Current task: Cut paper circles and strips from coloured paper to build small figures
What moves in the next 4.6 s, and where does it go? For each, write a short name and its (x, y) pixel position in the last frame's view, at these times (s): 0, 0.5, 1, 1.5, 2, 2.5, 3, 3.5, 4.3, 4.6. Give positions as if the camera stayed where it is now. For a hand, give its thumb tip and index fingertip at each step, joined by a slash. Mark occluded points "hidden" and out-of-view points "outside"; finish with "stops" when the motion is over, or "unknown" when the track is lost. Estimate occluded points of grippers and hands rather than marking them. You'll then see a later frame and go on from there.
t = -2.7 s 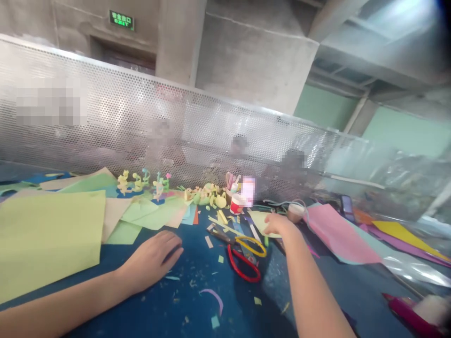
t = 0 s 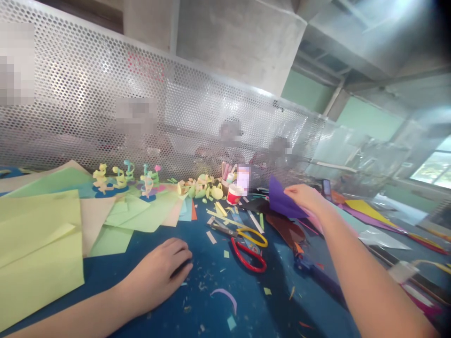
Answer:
purple paper sheet: (282, 201) (272, 191) (188, 239) (184, 241) (190, 255) (189, 255) (176, 237) (178, 259) (181, 250) (178, 249)
red and white paper cup: (234, 194) (234, 194) (234, 194) (234, 194) (234, 194) (234, 194) (234, 194) (234, 194) (232, 196) (221, 195)
left hand: (189, 263)/(195, 262) (189, 263)/(195, 263) (160, 221)/(175, 229) (169, 230)/(171, 218) (176, 235)/(179, 222) (175, 235)/(178, 223) (164, 227)/(159, 218) (148, 220)/(157, 219) (181, 295)/(195, 273) (183, 286)/(195, 272)
right hand: (285, 192)/(285, 195) (282, 184)/(277, 184) (216, 232)/(209, 232) (214, 231)/(208, 232) (217, 218)/(218, 226) (213, 226)/(217, 233) (210, 253)/(193, 237) (205, 236)/(205, 240) (236, 198)/(233, 189) (226, 195)/(225, 196)

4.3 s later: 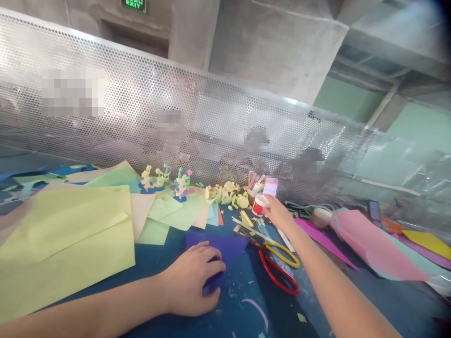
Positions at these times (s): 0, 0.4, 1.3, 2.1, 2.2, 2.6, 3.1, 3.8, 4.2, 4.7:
purple paper sheet: (220, 250) (218, 248) (215, 271) stops
red and white paper cup: (260, 205) (249, 203) (220, 239) (221, 241) (222, 243) stops
white marker pen: (285, 239) (285, 239) (285, 239) (271, 217) (269, 220) (258, 265) (245, 256) (261, 269) (279, 207) (286, 211)
clear marker cap: hidden hidden hidden hidden (250, 225) hidden hidden (243, 299) (252, 204) hidden
left hand: (217, 293)/(229, 275) (219, 284)/(229, 274) (222, 253)/(213, 217) (220, 254)/(212, 214) (210, 241)/(208, 214) (235, 289)/(244, 275) (234, 283)/(240, 284) (235, 275)/(242, 298) (228, 261)/(258, 269) unknown
right hand: (265, 207)/(262, 198) (258, 203)/(256, 204) (278, 211)/(276, 213) (273, 215)/(274, 218) (268, 216)/(271, 219) (255, 273)/(253, 267) (222, 269)/(237, 264) (245, 257)/(256, 259) (282, 190)/(273, 202) unknown

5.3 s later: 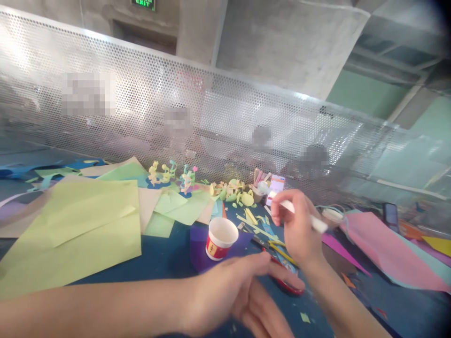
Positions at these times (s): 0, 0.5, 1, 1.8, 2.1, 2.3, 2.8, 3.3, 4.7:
white marker pen: (300, 213) (272, 216) (283, 222) (316, 197) (294, 202) (282, 207) (263, 228) (239, 275) (232, 277)
left hand: (271, 254)/(309, 283) (252, 229)/(244, 216) (259, 245)/(243, 240) (237, 200)/(232, 212) (228, 213)/(224, 212) (229, 205)/(224, 211) (215, 253)/(215, 212) (217, 246)/(221, 223) (216, 248)/(221, 227)
right hand: (293, 197)/(277, 201) (259, 202)/(267, 216) (254, 214)/(271, 229) (295, 184)/(301, 199) (280, 192)/(284, 204) (268, 198)/(272, 210) (259, 216)/(264, 230) (235, 271)/(238, 279) (225, 272)/(233, 285)

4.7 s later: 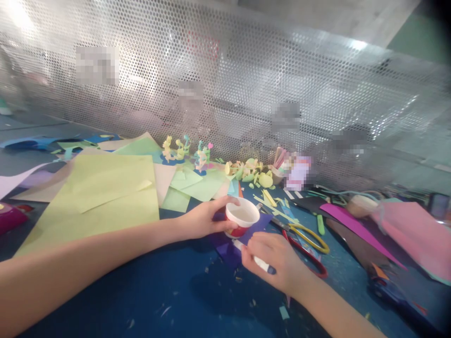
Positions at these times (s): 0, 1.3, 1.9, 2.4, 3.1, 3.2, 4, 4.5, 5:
white marker pen: (254, 257) (264, 202) (251, 190) (231, 187) (220, 187) (220, 187) (220, 187) (263, 185) (234, 259)
right hand: (246, 252)/(254, 265) (250, 206)/(259, 210) (239, 198)/(246, 199) (223, 197)/(229, 200) (215, 197)/(218, 196) (215, 197)/(218, 196) (214, 196)/(217, 195) (251, 173)/(260, 189) (231, 259)/(229, 263)

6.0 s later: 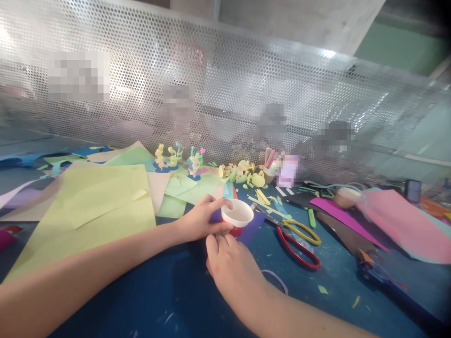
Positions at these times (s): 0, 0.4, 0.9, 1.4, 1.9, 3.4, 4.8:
purple paper sheet: (247, 230) (247, 230) (247, 230) (247, 230) (247, 230) (244, 218) (262, 224)
red and white paper cup: (237, 217) (237, 218) (236, 219) (236, 219) (200, 177) (221, 223) (198, 182)
white marker pen: (215, 238) (224, 243) (250, 261) (266, 240) (269, 216) (259, 207) (278, 195)
left hand: (231, 228)/(232, 210) (231, 228)/(232, 210) (231, 228)/(233, 209) (231, 228)/(233, 207) (192, 171)/(199, 174) (204, 218)/(208, 217) unknown
right hand: (217, 253)/(211, 248) (227, 264)/(220, 260) (251, 261)/(248, 269) (269, 232)/(274, 244) (276, 211)/(271, 215) (248, 217)/(252, 209) (271, 206)/(270, 198)

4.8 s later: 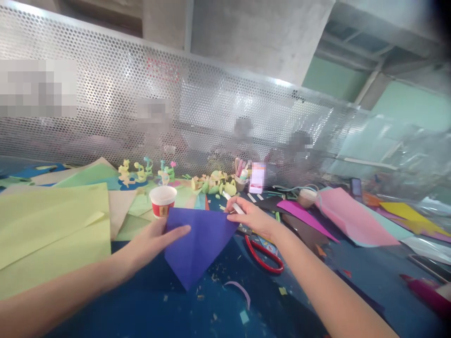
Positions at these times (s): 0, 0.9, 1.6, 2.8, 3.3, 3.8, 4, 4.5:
purple paper sheet: (197, 240) (194, 245) (174, 241) (169, 252) (165, 256) (106, 266) (86, 266) (84, 247)
white marker pen: (235, 206) (242, 202) hidden hidden hidden (231, 218) (222, 228) (227, 226)
magenta paper triangle: (304, 217) (304, 217) (282, 204) (284, 205) (282, 190) (206, 250) (191, 266) (193, 274)
right hand: (229, 217)/(229, 209) (232, 210)/(236, 204) (281, 204)/(283, 201) (281, 206)/(282, 204) (298, 172)/(296, 173) (217, 221)/(225, 220) (209, 234)/(218, 229) (213, 231)/(221, 228)

